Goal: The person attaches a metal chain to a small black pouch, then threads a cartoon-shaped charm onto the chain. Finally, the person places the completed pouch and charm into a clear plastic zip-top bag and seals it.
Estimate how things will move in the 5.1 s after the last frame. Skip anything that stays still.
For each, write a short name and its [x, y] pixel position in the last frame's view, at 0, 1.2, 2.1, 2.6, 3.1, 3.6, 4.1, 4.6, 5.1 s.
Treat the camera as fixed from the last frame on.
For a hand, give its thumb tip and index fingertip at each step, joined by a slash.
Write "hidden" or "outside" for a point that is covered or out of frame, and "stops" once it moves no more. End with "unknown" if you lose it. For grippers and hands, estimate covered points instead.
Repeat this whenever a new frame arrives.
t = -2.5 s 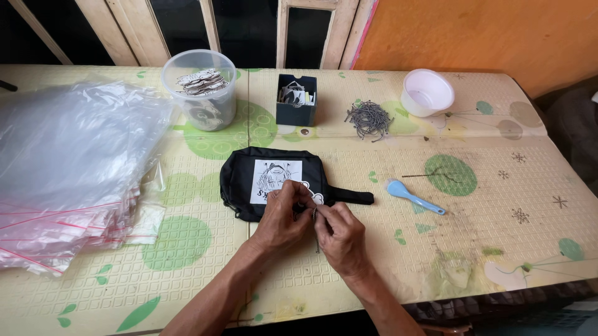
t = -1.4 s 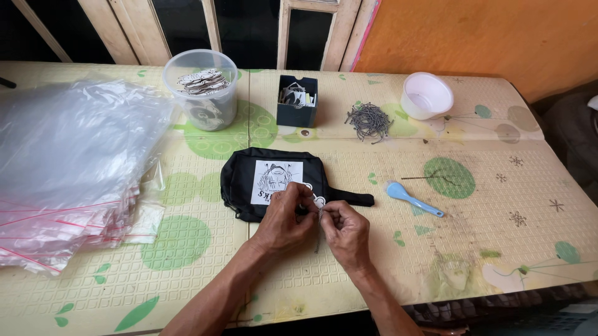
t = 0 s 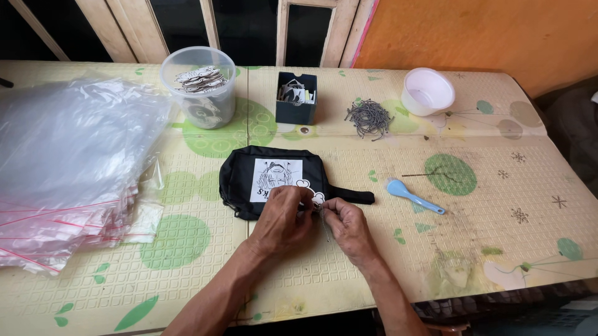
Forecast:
short metal ball chain: [318, 208] [313, 212] [315, 210] [323, 198] [329, 200] [333, 202] [331, 203] [328, 204] [322, 200]
left hand: [311, 212]/[309, 205] [302, 209]/[303, 201] [313, 204]/[314, 192] [309, 215]/[313, 188] [300, 211]/[311, 198] [296, 199]/[306, 188] [301, 211]/[308, 196] [295, 211]/[300, 205] [293, 207]/[299, 201]
right hand: [322, 210]/[316, 211] [321, 214]/[318, 215] [320, 216]/[317, 216] [318, 216]/[317, 218] [317, 218]/[314, 221] [320, 219]/[317, 220] [319, 219]/[315, 222] [320, 224]/[313, 222] [322, 230]/[310, 225]

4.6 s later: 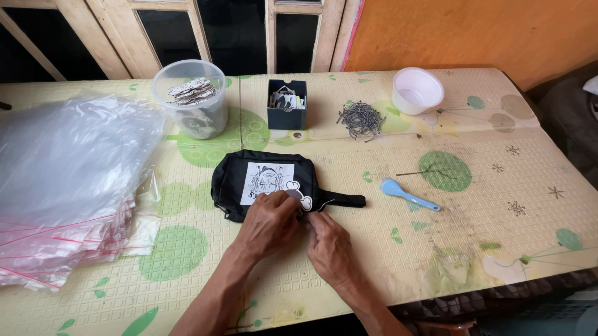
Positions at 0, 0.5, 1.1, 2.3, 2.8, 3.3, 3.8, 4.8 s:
short metal ball chain: [321, 206] [315, 203] [311, 200] hidden [317, 215] stops
left hand: [289, 215]/[293, 209] [287, 212]/[292, 205] [288, 214]/[289, 206] [233, 208]/[222, 200] [234, 179]/[224, 169] [231, 184]/[225, 169] stops
right hand: [315, 227]/[307, 225] [317, 233]/[304, 229] [317, 233]/[303, 234] [309, 213]/[313, 191] [308, 114]/[306, 115] [285, 107]/[282, 100] [292, 103]/[290, 103] [289, 85]/[286, 83]

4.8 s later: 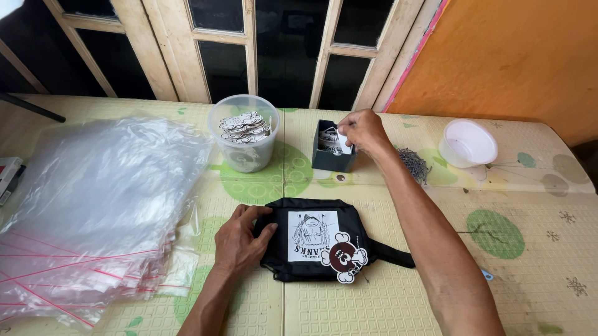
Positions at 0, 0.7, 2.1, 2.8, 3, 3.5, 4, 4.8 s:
black pouch with white label: [311, 239] [314, 249] [304, 243] [309, 241] [307, 244] [334, 247] [346, 247] [376, 258]
small white NAWRI sticker: [342, 136] outside [331, 307] outside stops
clear zip-top bag with red seal: hidden hidden hidden hidden hidden [100, 211] [103, 215] [236, 265]
left hand: [273, 227]/[270, 212] [298, 226]/[298, 216] [277, 245]/[272, 232] [270, 249]/[265, 234] [271, 251]/[261, 230] [122, 228]/[96, 240] [105, 225]/[90, 240] [294, 261]/[276, 249]
right hand: [341, 131]/[338, 127] [335, 226]/[334, 207] [312, 224]/[305, 226] [362, 227]/[362, 225] [354, 239]/[354, 228] [383, 250]/[383, 239] [395, 254]/[396, 244] [429, 270]/[428, 259]

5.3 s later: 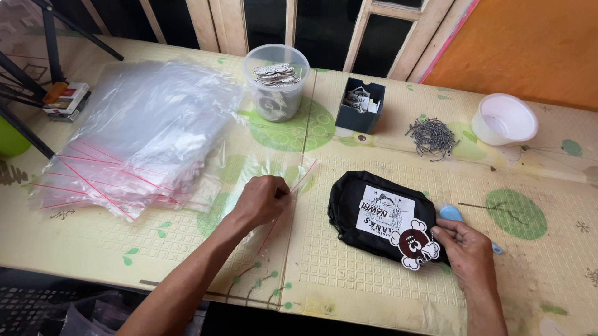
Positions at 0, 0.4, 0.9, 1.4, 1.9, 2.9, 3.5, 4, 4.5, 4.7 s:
black pouch with white label: [383, 216] [382, 218] [382, 224] [380, 220] [392, 209] [356, 203] [330, 193] [287, 180] [278, 178] [270, 176]
cartoon skull and crossbones charm: [414, 245] [414, 245] [414, 245] [414, 245] [414, 245] [384, 228] [361, 221] [308, 212] stops
clear zip-top bag with red seal: [252, 198] [266, 192] [280, 184] [277, 186] [275, 185] [272, 173] [277, 173] [277, 175] [270, 178] [267, 177]
left hand: [278, 198]/[285, 200] [299, 191]/[301, 186] [318, 185]/[314, 179] [313, 180]/[313, 178] [313, 180]/[316, 180] [316, 184]/[316, 178] [317, 187]/[317, 181] [319, 186]/[318, 181] [255, 153]/[249, 142] [190, 152]/[173, 137]
right hand: [434, 231]/[435, 220] [433, 230]/[433, 219] [340, 179]/[343, 168] [342, 190]/[345, 187] [355, 220]/[362, 217] [390, 216]/[406, 201] [370, 213]/[381, 202] [325, 197]/[339, 189] [319, 191]/[320, 194] [332, 187]/[328, 193]

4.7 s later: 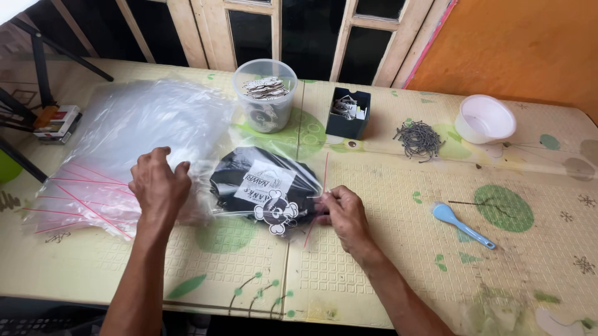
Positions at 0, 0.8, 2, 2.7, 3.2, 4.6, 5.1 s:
black pouch with white label: [265, 185] [300, 202] [277, 196] [275, 196] [273, 196] [275, 198] [276, 203]
clear zip-top bag with red seal: [262, 187] [291, 206] [288, 201] [286, 201] [284, 202] [284, 204] [286, 207]
left hand: [184, 166]/[167, 153] [226, 188]/[227, 195] [225, 199]/[226, 190] [222, 199]/[226, 190] [220, 198]/[226, 191] [222, 197]/[227, 192] [221, 197]/[222, 190]
right hand: [326, 193]/[322, 199] [378, 204]/[376, 211] [337, 192]/[332, 201] [324, 199]/[328, 214] [318, 198]/[322, 202] [328, 199]/[329, 193] [329, 242]/[329, 213]

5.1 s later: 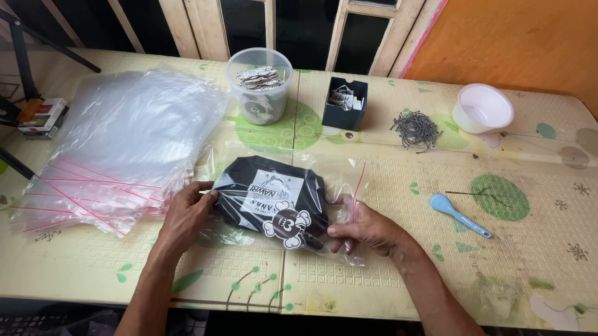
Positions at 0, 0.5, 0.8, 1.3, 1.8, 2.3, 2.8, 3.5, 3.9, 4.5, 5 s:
left hand: [215, 192]/[216, 184] [232, 201]/[220, 188] [230, 201]/[220, 188] [231, 202]/[220, 189] [249, 201]/[225, 179] [284, 185]/[270, 157] [232, 137]/[225, 130] [269, 200]/[258, 178] [278, 195]/[263, 170] [355, 165]/[359, 161] [359, 162]/[357, 160]
right hand: [326, 235]/[326, 206] [332, 220]/[338, 220] [335, 214]/[338, 211] [331, 230]/[337, 207] [368, 204]/[397, 178] [274, 209]/[292, 180] [265, 217]/[290, 184] [262, 223]/[286, 186] [268, 223]/[289, 185] [290, 226]/[296, 199] [378, 162]/[378, 163]

